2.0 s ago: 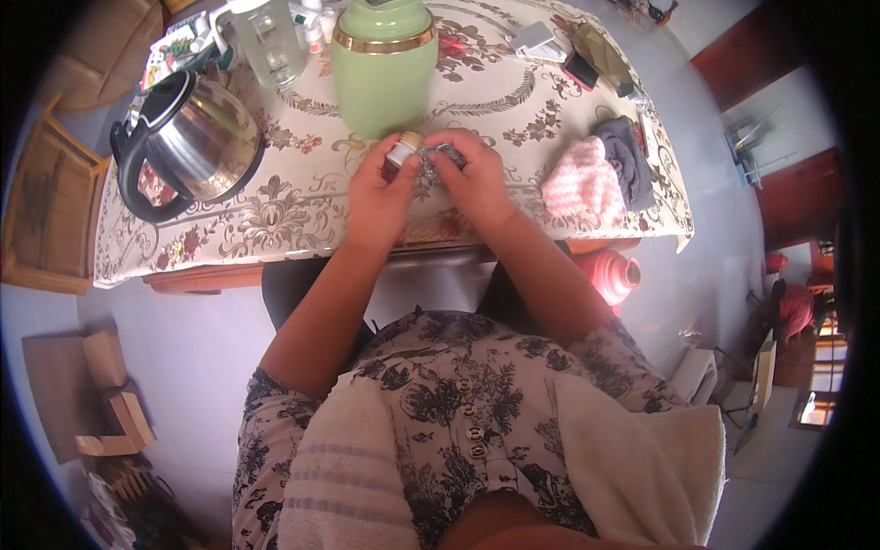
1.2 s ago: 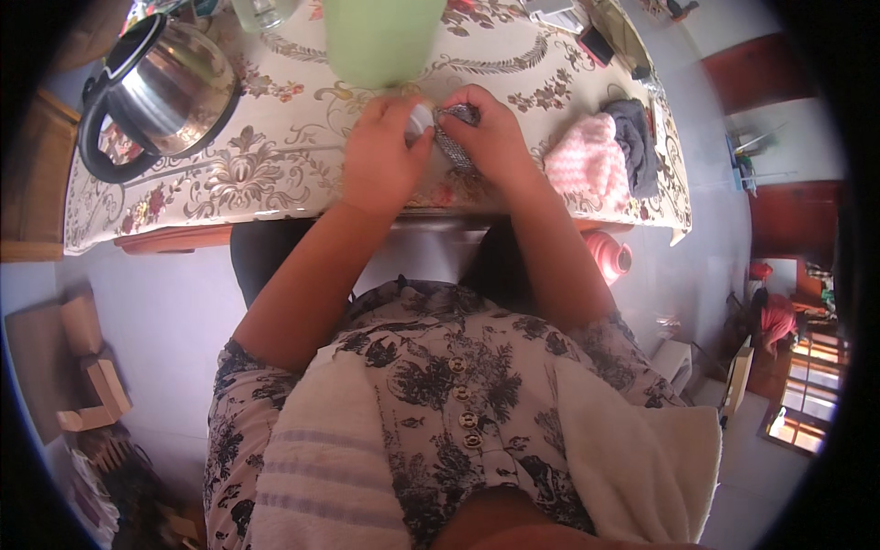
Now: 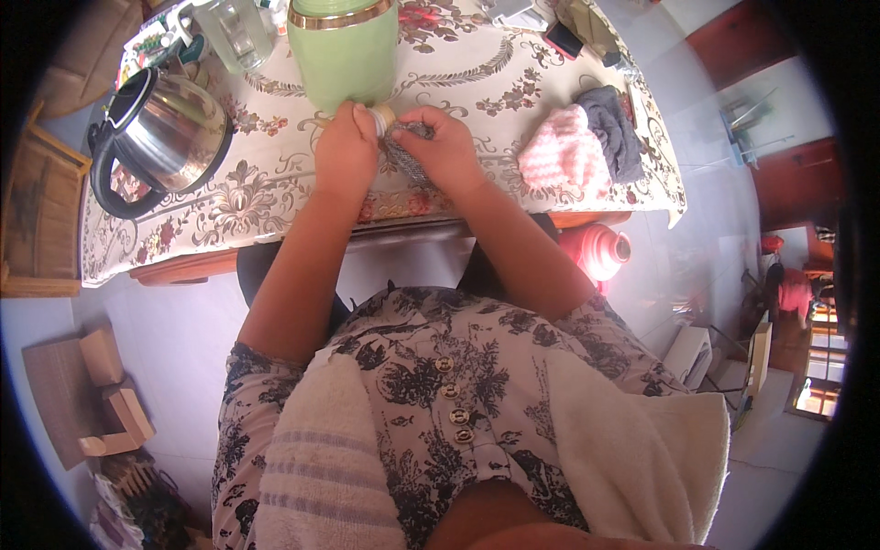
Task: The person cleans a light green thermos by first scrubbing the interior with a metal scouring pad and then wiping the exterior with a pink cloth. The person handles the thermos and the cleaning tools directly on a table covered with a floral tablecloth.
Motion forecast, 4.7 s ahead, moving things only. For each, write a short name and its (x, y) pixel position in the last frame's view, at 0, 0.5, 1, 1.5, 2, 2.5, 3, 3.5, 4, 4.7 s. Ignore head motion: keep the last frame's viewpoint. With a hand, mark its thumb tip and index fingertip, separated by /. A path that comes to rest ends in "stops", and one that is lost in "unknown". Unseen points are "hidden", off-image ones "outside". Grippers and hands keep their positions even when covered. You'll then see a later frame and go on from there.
white and tan thermos stopper: (380, 120) (385, 121) (397, 131) (396, 131) (404, 129) (394, 134) (397, 134) (398, 138) (400, 135) (386, 128)
silver mesh scouring pad: (407, 151) (409, 153) (421, 151) (409, 171) (420, 170) (406, 168) (421, 171) (413, 175) (418, 175) (404, 167)
left hand: (362, 105)/(360, 116) (378, 108)/(363, 118) (392, 119)/(381, 118) (380, 112)/(375, 116) (389, 116)/(385, 118) (376, 110)/(376, 121) (392, 121)/(384, 118) (378, 115)/(380, 116) (386, 117)/(378, 117) (358, 102)/(364, 111)
right hand: (396, 135)/(401, 124) (401, 137)/(407, 132) (406, 124)/(403, 123) (397, 156)/(408, 147) (414, 135)/(413, 134) (395, 163)/(402, 150) (407, 152)/(410, 143) (402, 161)/(403, 148) (413, 136)/(410, 134) (395, 155)/(400, 143)

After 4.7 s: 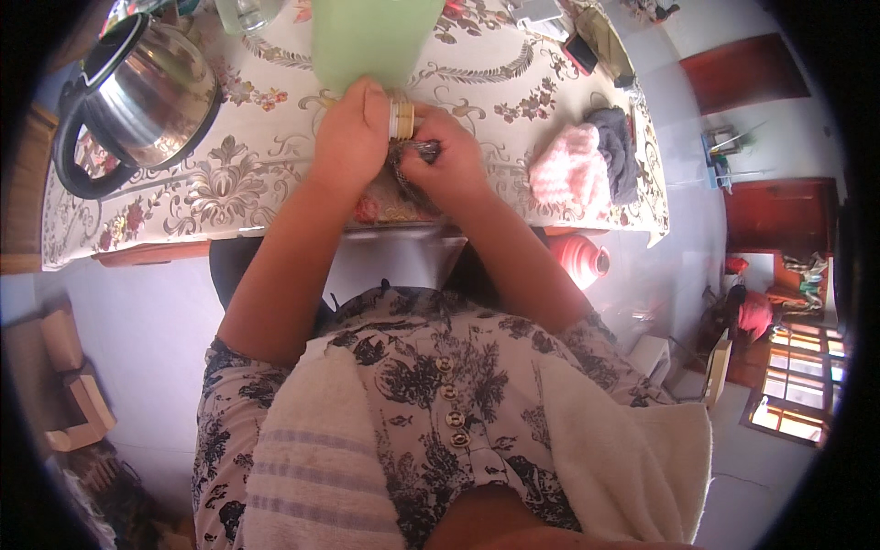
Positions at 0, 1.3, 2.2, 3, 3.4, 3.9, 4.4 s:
silver mesh scouring pad: (415, 165) (446, 155) (425, 172) (422, 149) (437, 171) (400, 155) hidden
left hand: (375, 86)/(377, 96) (386, 98)/(386, 98) (395, 105)/(390, 102) (378, 94)/(379, 97) (406, 118)/(398, 116) (390, 111)/(380, 111) (375, 106)/(375, 112)
right hand: (407, 150)/(415, 138) (445, 109)/(438, 108) (417, 140)/(404, 116) (408, 154)/(406, 112) (429, 147)/(411, 122) (400, 154)/(399, 108) (402, 149)/(401, 105)

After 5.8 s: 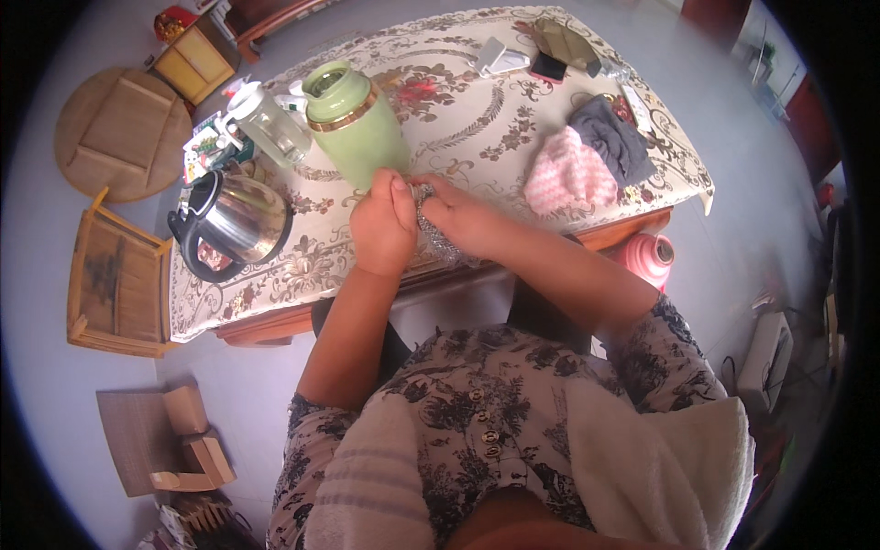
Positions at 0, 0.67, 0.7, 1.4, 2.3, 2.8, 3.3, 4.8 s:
white and tan thermos stopper: hidden (413, 206) (413, 201) (406, 226) (412, 227) (418, 231) (401, 219) hidden
silver mesh scouring pad: (432, 223) (435, 207) (450, 205) (427, 220) (429, 228) (438, 227) (420, 216) (405, 238)
left hand: (399, 180)/(401, 186) (394, 182)/(412, 196) (393, 182)/(407, 195) (403, 197)/(428, 202) (409, 200)/(424, 210) (407, 206)/(421, 213) (387, 201)/(408, 205) (381, 214)/(395, 203)
right hand: (420, 203)/(416, 185) (452, 214)/(432, 184) (457, 206)/(439, 179) (414, 216)/(404, 191) (414, 221)/(408, 207) (416, 213)/(407, 204) (405, 242)/(403, 206) (406, 240)/(397, 210)

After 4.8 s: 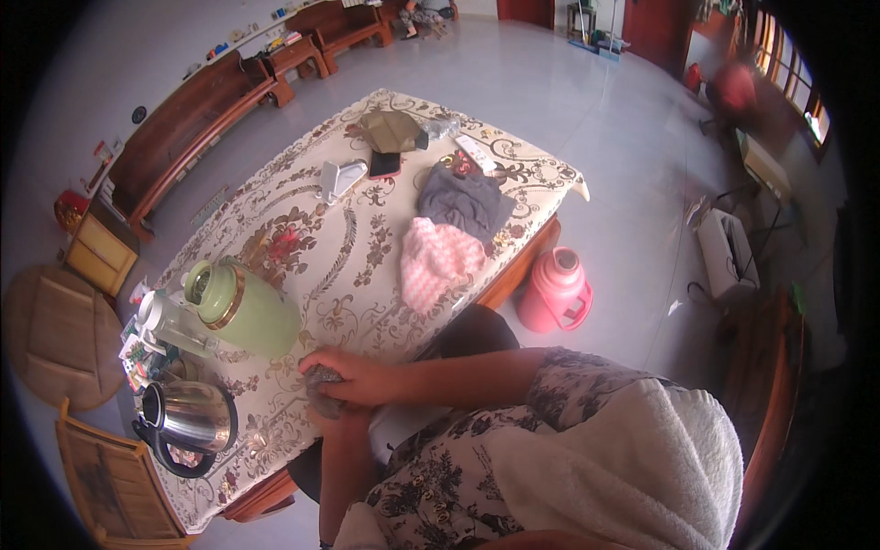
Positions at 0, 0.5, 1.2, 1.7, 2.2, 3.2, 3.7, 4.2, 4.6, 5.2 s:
white and tan thermos stopper: hidden hidden hidden hidden hidden hidden (322, 358) (335, 360) (346, 361) (331, 377)
silver mesh scouring pad: (323, 389) (328, 377) (326, 390) (326, 392) (330, 392) (322, 394) (334, 380) (349, 364) (359, 377) (320, 369)
left hand: (299, 372)/(307, 356) (306, 377)/(315, 362) (313, 378)/(322, 364) (344, 370)/(337, 365) (318, 370)/(323, 362) (300, 381)/(297, 364) (309, 357)/(326, 344) (331, 355)/(344, 337) (320, 356)/(356, 353) (315, 358)/(338, 368)
right hand: (325, 390)/(305, 369) (331, 378)/(312, 359) (333, 380)/(306, 370) (334, 389)/(309, 375) (336, 389)/(311, 376) (328, 381)/(296, 370) (339, 364)/(306, 356) (355, 359)/(329, 344) (360, 358)/(328, 355) (329, 366)/(310, 357)

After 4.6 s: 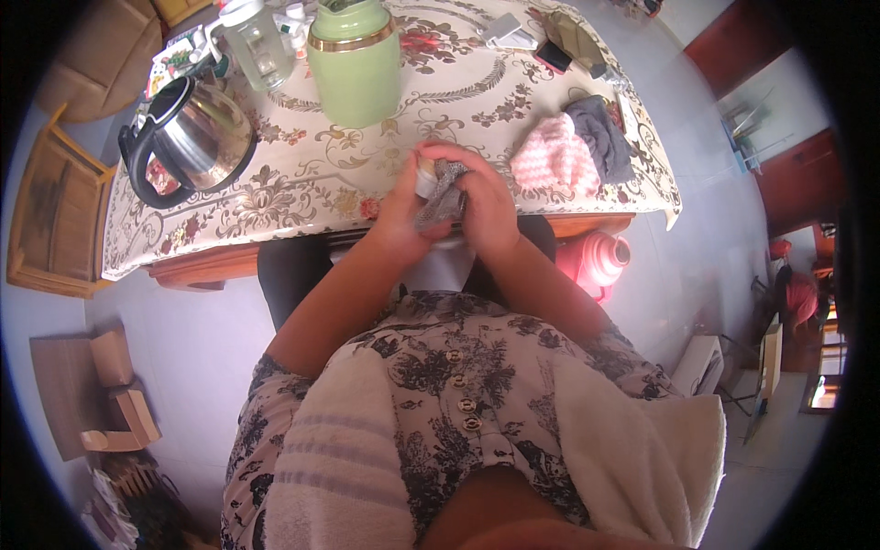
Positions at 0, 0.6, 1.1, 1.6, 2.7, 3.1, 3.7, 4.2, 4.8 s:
white and tan thermos stopper: (426, 175) (408, 178) (409, 200) (410, 223) (406, 191) (431, 162) (407, 173) (257, 166) (273, 139)
silver mesh scouring pad: (444, 195) (413, 160) (422, 169) (422, 220) (444, 178) (451, 166) (454, 172) (457, 176) (499, 112)
left hand: (405, 152)/(443, 174) (402, 149)/(425, 173) (393, 150)/(421, 167) (416, 180)/(429, 228) (407, 153)/(430, 190) (417, 164)/(400, 124) (390, 137)/(406, 146) (265, 165)/(244, 166) (281, 145)/(260, 140)
right hand: (462, 179)/(431, 154) (425, 163)/(412, 141) (409, 178)/(401, 151) (421, 232)/(396, 196) (417, 190)/(408, 166) (433, 124)/(423, 148) (408, 139)/(420, 146) (447, 200)/(447, 172) (510, 129)/(498, 110)

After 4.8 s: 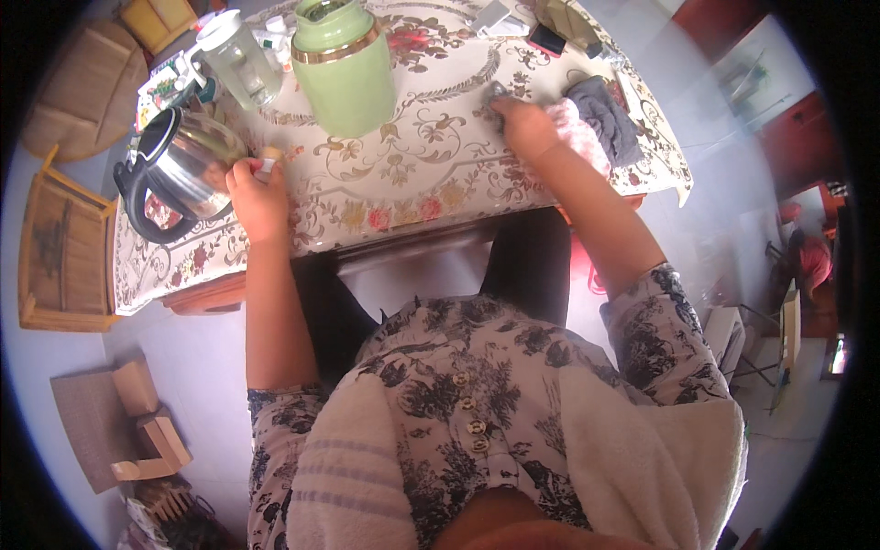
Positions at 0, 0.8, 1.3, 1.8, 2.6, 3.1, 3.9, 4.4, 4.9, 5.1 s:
white and tan thermos stopper: (267, 164) (311, 158) (311, 158) (311, 158) (311, 158) (311, 158) (311, 158) (311, 158) hidden hidden
silver mesh scouring pad: (495, 104) (534, 100) (528, 96) (442, 13) (507, 100) (492, 89) (476, 74) (462, 66) (443, 85) (438, 86)
light green thermos with gold band: (342, 70) (344, 66) (339, 71) (400, 84) (411, 90) (420, 89) (423, 100) (416, 105) (413, 119) (410, 130)
left hand: (276, 166)/(255, 164) (341, 29)/outside (343, 35)/(307, 14) (426, 111)/(392, 43) (473, 126)/(481, 67) (478, 131)/(485, 62) (476, 131)/(466, 63) (452, 147)/(434, 53) (423, 174)/(392, 57) (433, 176)/(385, 70)
right hand: (509, 120)/(494, 102) (545, 99)/(540, 89) (550, 91)/(546, 83) (452, 45)/(454, 12) (498, 107)/(505, 95) (493, 88)/(503, 82) (484, 92)/(490, 80) (478, 90)/(483, 75) (473, 94)/(473, 75) (470, 107)/(475, 87)

